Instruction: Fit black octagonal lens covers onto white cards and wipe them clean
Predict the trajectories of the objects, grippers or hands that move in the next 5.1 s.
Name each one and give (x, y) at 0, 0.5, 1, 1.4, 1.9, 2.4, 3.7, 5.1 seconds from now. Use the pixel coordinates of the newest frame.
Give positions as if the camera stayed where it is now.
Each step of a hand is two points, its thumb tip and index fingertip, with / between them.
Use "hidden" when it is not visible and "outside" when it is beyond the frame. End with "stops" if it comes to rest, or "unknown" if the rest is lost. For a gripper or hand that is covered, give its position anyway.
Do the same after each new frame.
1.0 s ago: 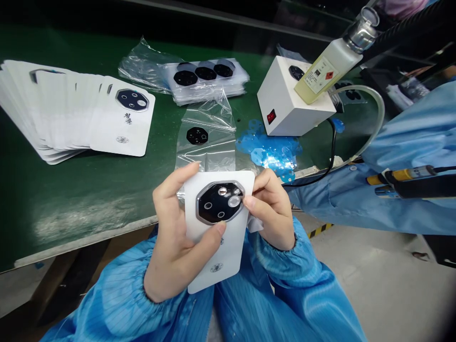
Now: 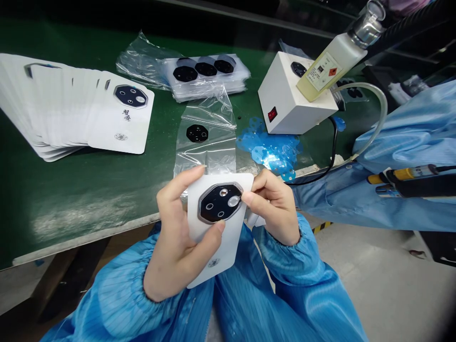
white card with black octagonal lens cover: (217, 228) (212, 230) (206, 222) (205, 221) (207, 220) (204, 217) (205, 221) (209, 231)
small white wiping cloth: (253, 219) (251, 219) hidden hidden hidden hidden (253, 197) (264, 200)
left hand: (223, 222)/(201, 167) (218, 222)/(195, 170) (215, 207)/(197, 194) (219, 206)/(197, 195) (225, 211)/(198, 192) (218, 202)/(196, 190) (216, 204)/(193, 193) (222, 211)/(203, 200)
right hand: (240, 194)/(252, 201) (236, 193)/(249, 203) (221, 208)/(240, 217) (222, 203)/(242, 216) (223, 198)/(242, 211) (234, 205)/(232, 206) (232, 224)/(220, 216) (230, 230)/(226, 228)

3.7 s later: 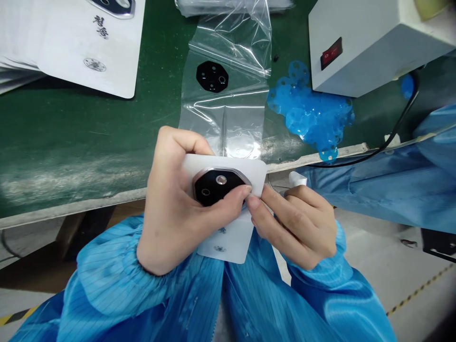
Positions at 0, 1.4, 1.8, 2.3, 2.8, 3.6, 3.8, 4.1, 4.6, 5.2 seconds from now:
white card with black octagonal lens cover: (223, 207) (229, 223) (227, 312) outside (199, 313) (239, 215) (238, 200) (243, 184) (239, 202) hidden
small white wiping cloth: (297, 180) (320, 185) (315, 229) (299, 263) (286, 207) (316, 147) (321, 137) (320, 132) (324, 126) (300, 132)
left hand: (241, 184)/(210, 164) (253, 197)/(226, 178) (232, 275)/(231, 264) (209, 316)/(196, 310) (208, 254)/(197, 215) (241, 190)/(248, 101) (246, 155)/(243, 83) (219, 84)/(253, 73) unknown
right hand: (257, 211)/(245, 201) (256, 221)/(253, 219) (265, 268)/(263, 254) (246, 303)/(236, 312) (262, 267)/(260, 259) (275, 190)/(271, 184) (273, 174)/(269, 176) (277, 167)/(274, 174) (284, 168)/(278, 163) (276, 122)/(271, 120)

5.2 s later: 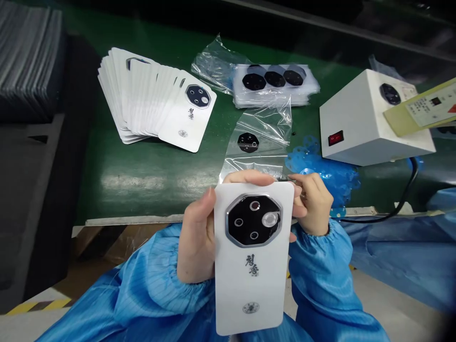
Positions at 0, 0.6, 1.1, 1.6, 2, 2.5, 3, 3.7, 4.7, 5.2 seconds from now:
white card with black octagonal lens cover: (252, 256) (241, 240) (237, 231) (283, 180) (346, 111) (344, 108) hidden hidden hidden hidden
small white wiping cloth: (309, 199) (298, 194) (299, 190) outside outside outside hidden hidden hidden hidden
left hand: (222, 181)/(273, 186) (208, 171)/(252, 171) (209, 173)/(242, 168) unknown
right hand: (291, 183)/(287, 179) (310, 188)/(304, 174) (289, 189)/(287, 190) outside outside outside unknown

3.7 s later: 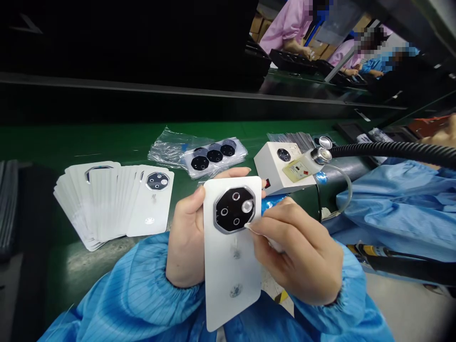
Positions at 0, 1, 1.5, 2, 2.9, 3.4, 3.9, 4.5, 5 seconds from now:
white card with black octagonal lens cover: (232, 249) (231, 244) (233, 260) (232, 260) (224, 243) (230, 254) (228, 258) (223, 245) (227, 248)
small white wiping cloth: (267, 239) (238, 222) (288, 246) (251, 245) (254, 250) (293, 275) (279, 276) (254, 256) (251, 254)
left hand: (207, 179)/(246, 171) (215, 182)/(244, 173) (205, 186)/(250, 179) (199, 189)/(252, 178) (217, 213)/(250, 185) (202, 188)/(247, 179) (198, 191)/(249, 180) (214, 210)/(251, 184) (217, 201)/(254, 183)
right hand: (254, 229)/(250, 232) (243, 227)/(236, 230) (279, 243)/(277, 247) (254, 255)/(247, 250) (248, 232)/(236, 235) (265, 252)/(261, 257) (259, 253)/(259, 262) (247, 241)/(235, 241) (246, 239)/(237, 239)

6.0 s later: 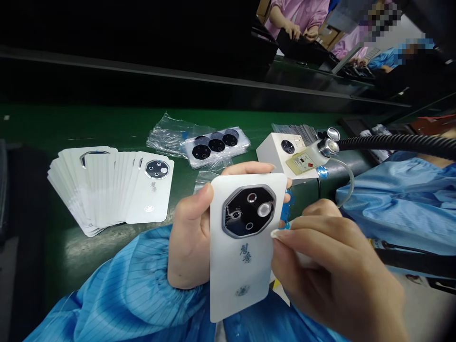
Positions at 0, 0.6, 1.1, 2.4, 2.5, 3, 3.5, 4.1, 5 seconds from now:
white card with black octagonal lens cover: (244, 247) (237, 235) (243, 218) (242, 238) (242, 237) (241, 221) (249, 256) (244, 252) (247, 209)
small white wiping cloth: hidden (266, 243) (266, 241) (275, 250) (275, 250) (265, 242) (332, 269) (308, 264) (266, 243)
left hand: (216, 176)/(270, 168) (235, 187)/(271, 173) (247, 194)/(279, 175) (231, 185)/(277, 172) (233, 186)/(277, 173) (244, 198)/(277, 174) (217, 177)/(280, 172) (220, 184)/(277, 174) (253, 198)/(273, 173)

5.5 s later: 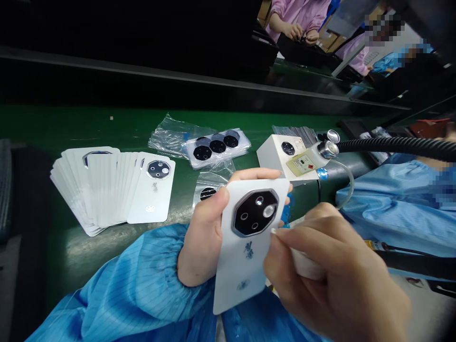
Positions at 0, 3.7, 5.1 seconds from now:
white card with black octagonal lens cover: (247, 244) (206, 260) hidden
left hand: (232, 178)/(276, 176) (173, 178)/(228, 169) (143, 192)/(202, 179)

